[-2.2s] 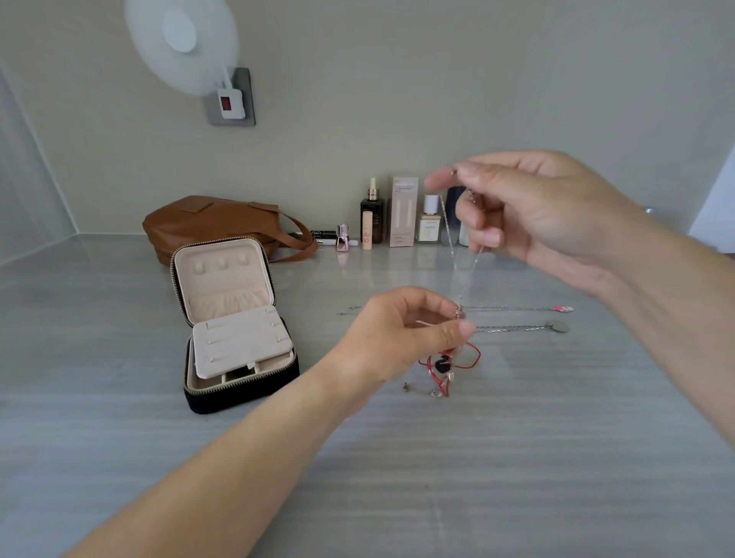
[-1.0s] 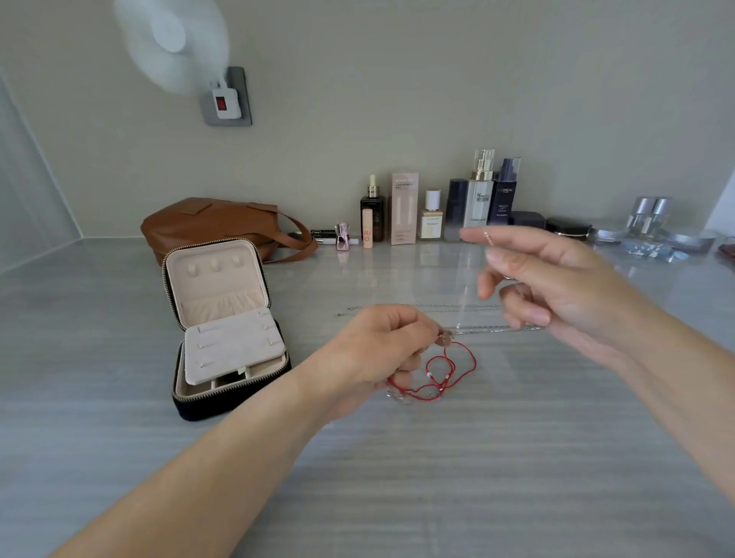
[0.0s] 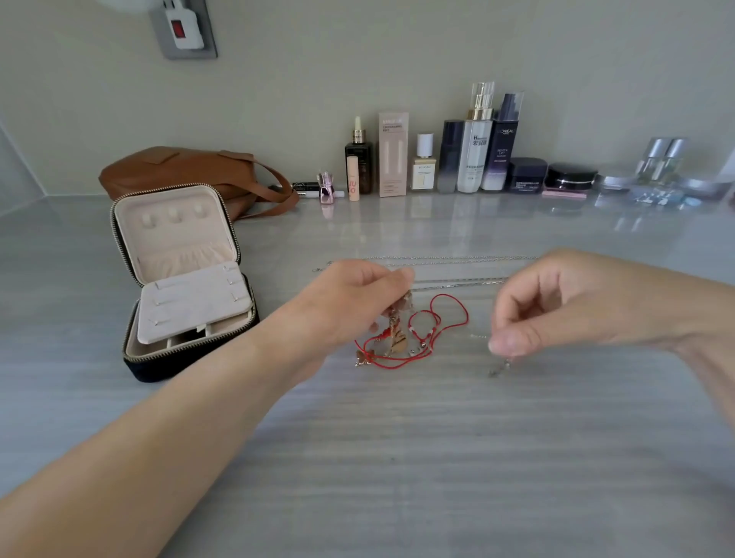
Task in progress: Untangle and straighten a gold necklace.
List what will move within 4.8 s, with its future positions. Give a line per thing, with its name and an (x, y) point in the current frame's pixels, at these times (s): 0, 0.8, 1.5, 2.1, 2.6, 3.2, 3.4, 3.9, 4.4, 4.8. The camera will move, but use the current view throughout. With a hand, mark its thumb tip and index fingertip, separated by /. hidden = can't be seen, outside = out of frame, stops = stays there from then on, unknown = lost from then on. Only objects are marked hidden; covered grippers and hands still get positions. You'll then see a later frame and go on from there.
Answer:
tangle of gold chains and red cord: (402, 334) (395, 339) (392, 335) (393, 342) (388, 342) (396, 334) (396, 327) (400, 329) (389, 325) (388, 325)
thin silver chain necklace: (488, 351) (467, 387) (460, 356) (490, 360) (497, 366) (483, 348) (479, 343) (450, 338) (490, 381) (490, 381)
left hand: (415, 267)/(413, 308) (428, 288)/(403, 329) (409, 292)/(410, 304) (426, 293)/(423, 305) (425, 295)/(418, 299) (420, 282)/(420, 290) (410, 259)/(405, 287) (414, 255)/(409, 286) (406, 244)/(401, 281) (387, 235)/(385, 277)
right hand: (505, 357)/(504, 357) (439, 369)/(437, 343) (448, 295)/(449, 300) (412, 311)/(434, 330) (416, 333)/(420, 342) (441, 301)/(436, 321) (446, 293)/(442, 321) (442, 283)/(442, 308) (436, 286)/(440, 298) (470, 280)/(474, 286)

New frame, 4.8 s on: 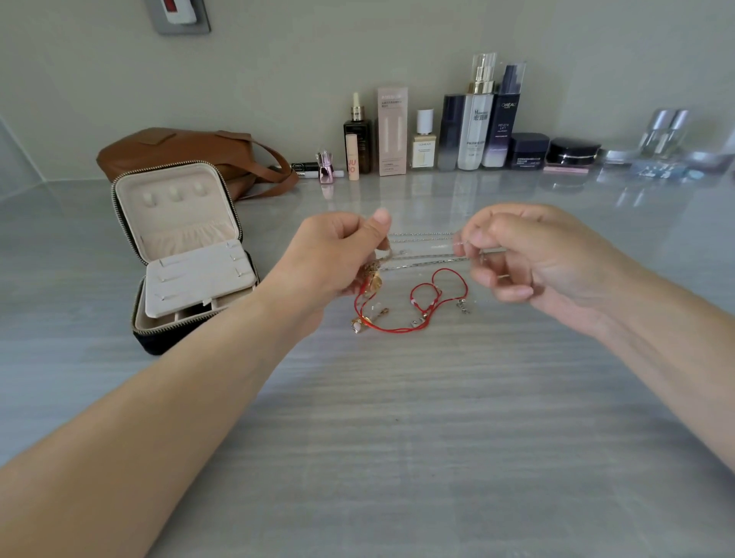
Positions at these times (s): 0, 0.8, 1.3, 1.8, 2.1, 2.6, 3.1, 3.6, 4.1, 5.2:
tangle of gold chains and red cord: (390, 295) (403, 315) (397, 301) (399, 306) (404, 299) (408, 289) (397, 307) (406, 299) stops
left hand: (388, 208)/(387, 249) (430, 312)/(418, 288) (417, 271)/(416, 271) (425, 265)/(427, 285) (417, 249)/(415, 271) (419, 267)/(419, 270) (424, 287)/(418, 277) (412, 266)/(414, 267) (409, 250)/(407, 250) (416, 257)/(411, 237)
right hand: (471, 248)/(475, 252) (520, 199)/(532, 206) (496, 224)/(525, 249) (418, 296)/(423, 287) (426, 268)/(428, 270) (442, 247)/(444, 248) (451, 233)/(454, 235) (422, 266)/(419, 271) (428, 255)/(435, 256) (429, 243)/(430, 251)

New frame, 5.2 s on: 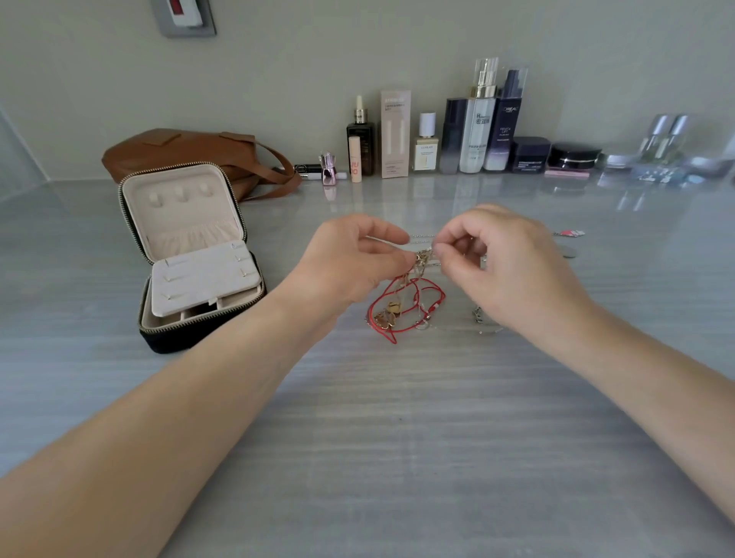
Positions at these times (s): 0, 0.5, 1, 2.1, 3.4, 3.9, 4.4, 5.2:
left hand: (420, 258)/(415, 239) (416, 249)/(417, 255) (420, 240)/(419, 260) (403, 205)/(402, 239) (405, 236)/(388, 268) (434, 298)/(434, 295) (427, 283)/(431, 278) (415, 272)/(427, 271)
right hand: (432, 245)/(433, 253) (444, 226)/(444, 239) (423, 247)/(427, 253) (425, 237)/(426, 246) (447, 256)/(447, 266) (429, 264)/(433, 273) (439, 268)/(437, 277) (428, 267)/(431, 278)

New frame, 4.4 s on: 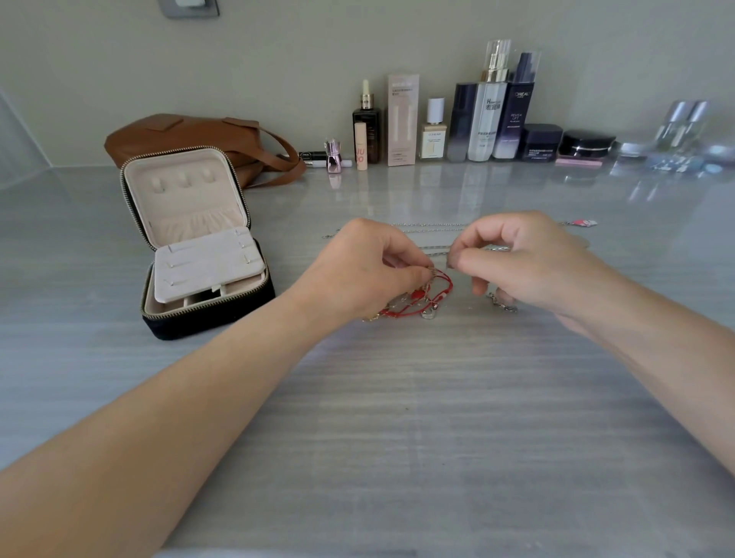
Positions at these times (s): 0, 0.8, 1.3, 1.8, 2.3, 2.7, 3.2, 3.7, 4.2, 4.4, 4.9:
left hand: (435, 272)/(440, 267) (423, 260)/(435, 259) (414, 261)/(415, 262) (417, 264)/(424, 251) (427, 255)/(429, 255) (421, 258)/(427, 256) (421, 247)/(423, 248) (429, 256)/(427, 258) (408, 252)/(411, 258) (395, 246)/(400, 251) (379, 274)/(387, 263)
right hand: (447, 256)/(445, 265) (436, 255)/(439, 266) (446, 242)/(450, 262) (447, 243)/(447, 257) (439, 250)/(440, 261) (430, 255)/(435, 260) (425, 265)/(428, 269) (427, 265)/(433, 266) (436, 255)/(441, 265) (442, 247)/(446, 261) (445, 241)/(448, 255)

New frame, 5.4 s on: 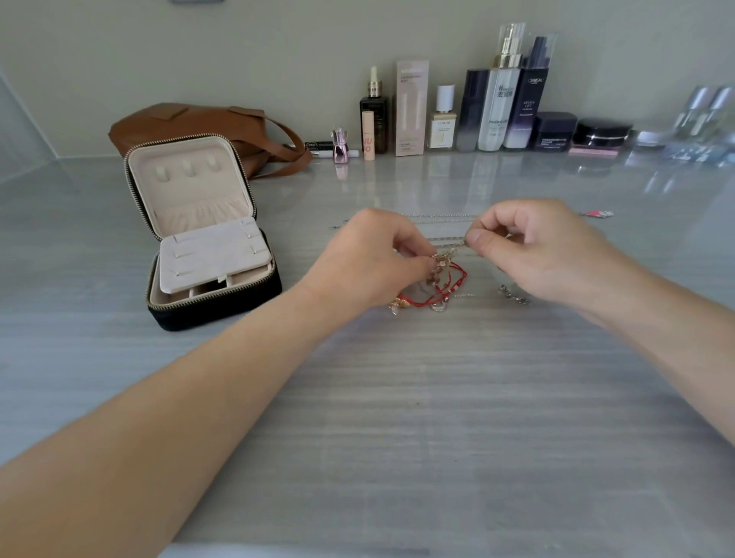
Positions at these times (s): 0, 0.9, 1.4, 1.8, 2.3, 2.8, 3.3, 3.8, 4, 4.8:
tangle of gold chains and red cord: (432, 284) (421, 284) (436, 283) (414, 283) (418, 282) (430, 288) (418, 293) (418, 292) stops
thin silver chain necklace: (511, 295) (511, 295) (499, 303) (490, 309) (510, 264) (514, 267) (502, 306) (507, 297) stops
left hand: (437, 262)/(441, 260) (379, 266)/(397, 270) (447, 333)/(438, 308) (384, 281)/(382, 281) (427, 240)/(398, 273) (435, 276)/(436, 278) (445, 264)/(439, 267) (439, 270)/(437, 263) (421, 259)/(433, 250) (405, 260)/(418, 256)
right hand: (460, 227)/(463, 243) (479, 232)/(486, 244) (479, 309)/(480, 309) (449, 285)/(461, 296) (505, 214)/(486, 199) (524, 217)/(496, 211) (445, 263)/(436, 252) (454, 235)/(450, 247) (453, 236)/(459, 249) (473, 194)/(476, 211)

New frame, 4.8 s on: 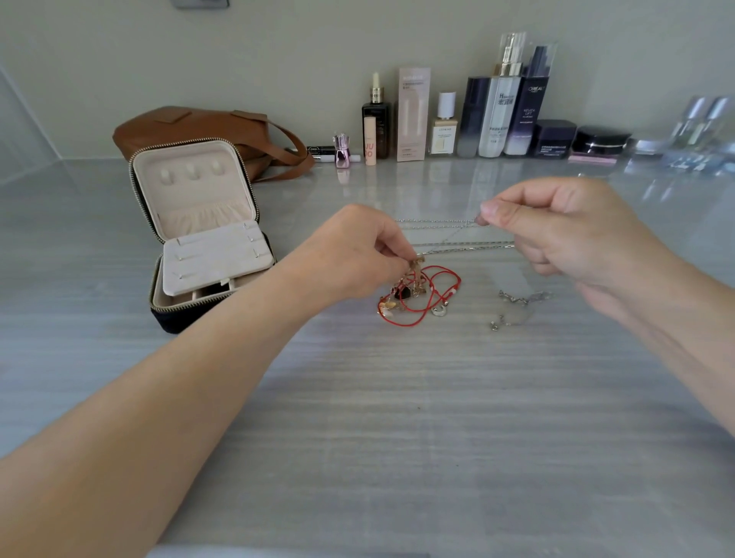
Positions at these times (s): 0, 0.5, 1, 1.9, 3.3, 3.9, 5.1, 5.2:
thin silver chain necklace: (509, 298) (509, 298) (506, 297) (495, 327) (496, 284) (489, 276) stops
left hand: (407, 265)/(420, 261) (427, 248)/(424, 254) (423, 282)/(429, 282) (442, 258)/(440, 266) (466, 232)/(475, 237) (463, 208)/(470, 216) (471, 222)/(482, 261) (464, 212)/(482, 244)
right hand: (475, 200)/(478, 217) (456, 217)/(459, 229) (472, 207)/(472, 220) (493, 284)/(500, 297) (483, 212)/(485, 209) (473, 206)/(479, 200) (496, 194)/(497, 195) (486, 208)/(491, 204)

